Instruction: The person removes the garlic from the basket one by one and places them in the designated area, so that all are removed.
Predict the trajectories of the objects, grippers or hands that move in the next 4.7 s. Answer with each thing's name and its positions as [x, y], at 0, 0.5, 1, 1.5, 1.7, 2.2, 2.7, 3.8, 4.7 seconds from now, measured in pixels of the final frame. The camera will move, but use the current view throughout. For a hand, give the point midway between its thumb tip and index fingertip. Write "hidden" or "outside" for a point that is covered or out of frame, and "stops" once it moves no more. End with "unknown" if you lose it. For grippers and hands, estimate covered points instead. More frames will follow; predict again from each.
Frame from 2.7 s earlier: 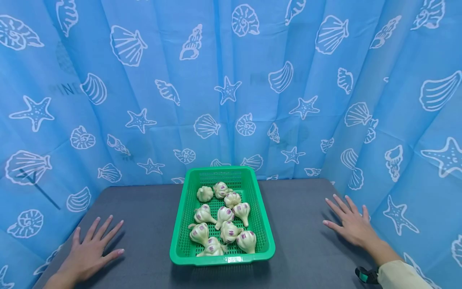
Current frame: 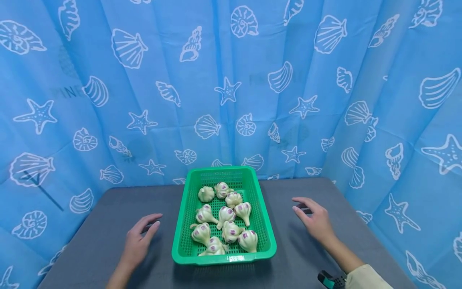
white garlic bulb with purple marks: [226, 215] [226, 215] [226, 215] [226, 215] [226, 215] [226, 215] [226, 215] [221, 220] [217, 221]
left hand: [164, 217] [169, 216] [180, 217] [183, 219] [184, 220] stops
right hand: [298, 204] [289, 196] [279, 187] [265, 181] [260, 180] [246, 188] [236, 193] [222, 215] [217, 222]

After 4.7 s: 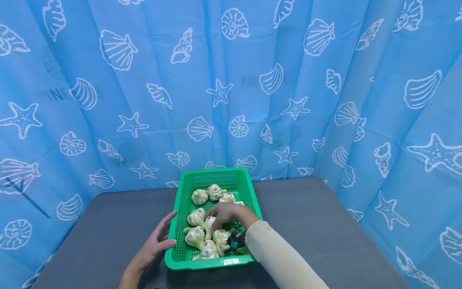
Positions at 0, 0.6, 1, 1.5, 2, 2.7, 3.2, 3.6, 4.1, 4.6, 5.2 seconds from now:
white garlic bulb with purple marks: [211, 224] [211, 221] [215, 216] [221, 213] [233, 207] [238, 200] [243, 190] [245, 183] [249, 180] [255, 178] [266, 179]
right hand: [212, 225] [212, 222] [216, 215] [223, 211] [236, 205] [243, 199] [247, 189] [251, 182] [255, 179] [261, 177] [272, 179]

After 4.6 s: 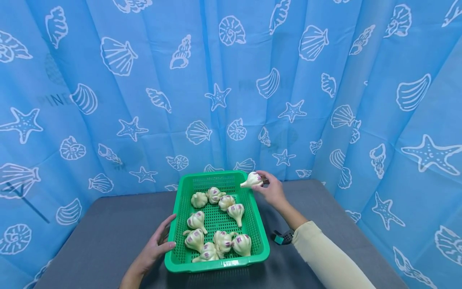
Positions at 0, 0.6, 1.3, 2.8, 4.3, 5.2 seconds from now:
white garlic bulb with purple marks: [253, 180] [265, 181] [273, 189] [270, 191] [264, 192] [264, 192]
right hand: [259, 179] [270, 181] [279, 188] [277, 190] [274, 182] [261, 171]

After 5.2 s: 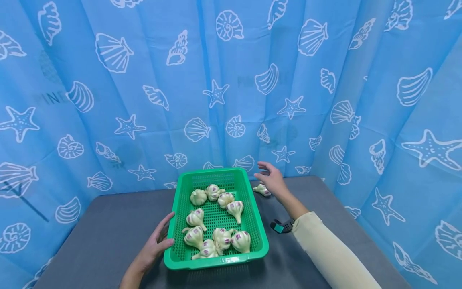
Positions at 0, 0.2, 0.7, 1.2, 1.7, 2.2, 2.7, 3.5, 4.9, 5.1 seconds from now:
white garlic bulb with purple marks: [235, 210] [235, 210] [235, 210] [235, 210] [235, 210] [235, 210] [235, 210] [235, 210] [235, 210] [223, 225]
round white garlic bulb: [226, 200] [226, 200] [226, 200] [226, 200] [226, 200] [226, 200] [218, 203] [216, 205] [208, 211] [208, 211]
right hand: [260, 168] [255, 165] [246, 166] [239, 170] [232, 181] [228, 189] [222, 200] [224, 207] [224, 221] [225, 223]

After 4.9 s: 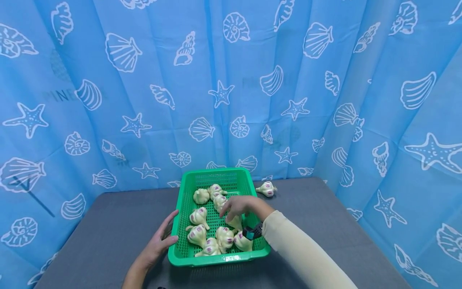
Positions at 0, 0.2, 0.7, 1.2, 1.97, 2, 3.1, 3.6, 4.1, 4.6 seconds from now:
white garlic bulb with purple marks: [234, 220] [235, 220] [232, 219] [228, 213] [230, 205] [230, 205] [251, 200] [262, 202] [272, 203] [279, 202]
right hand: [227, 219] [228, 221] [229, 221] [227, 211] [230, 200] [230, 200] [252, 195] [265, 197] [275, 197] [283, 198]

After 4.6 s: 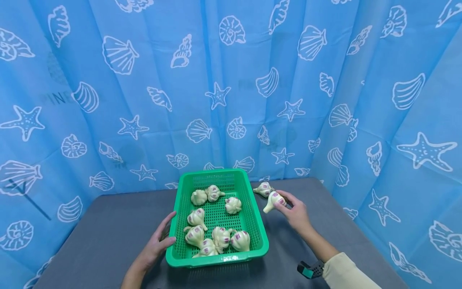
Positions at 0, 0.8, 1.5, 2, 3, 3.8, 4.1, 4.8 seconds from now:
white garlic bulb with purple marks: [274, 201] [279, 202] [285, 198] [287, 196] [286, 194] [284, 191] [281, 190] [280, 190]
right hand: [279, 198] [284, 198] [291, 195] stops

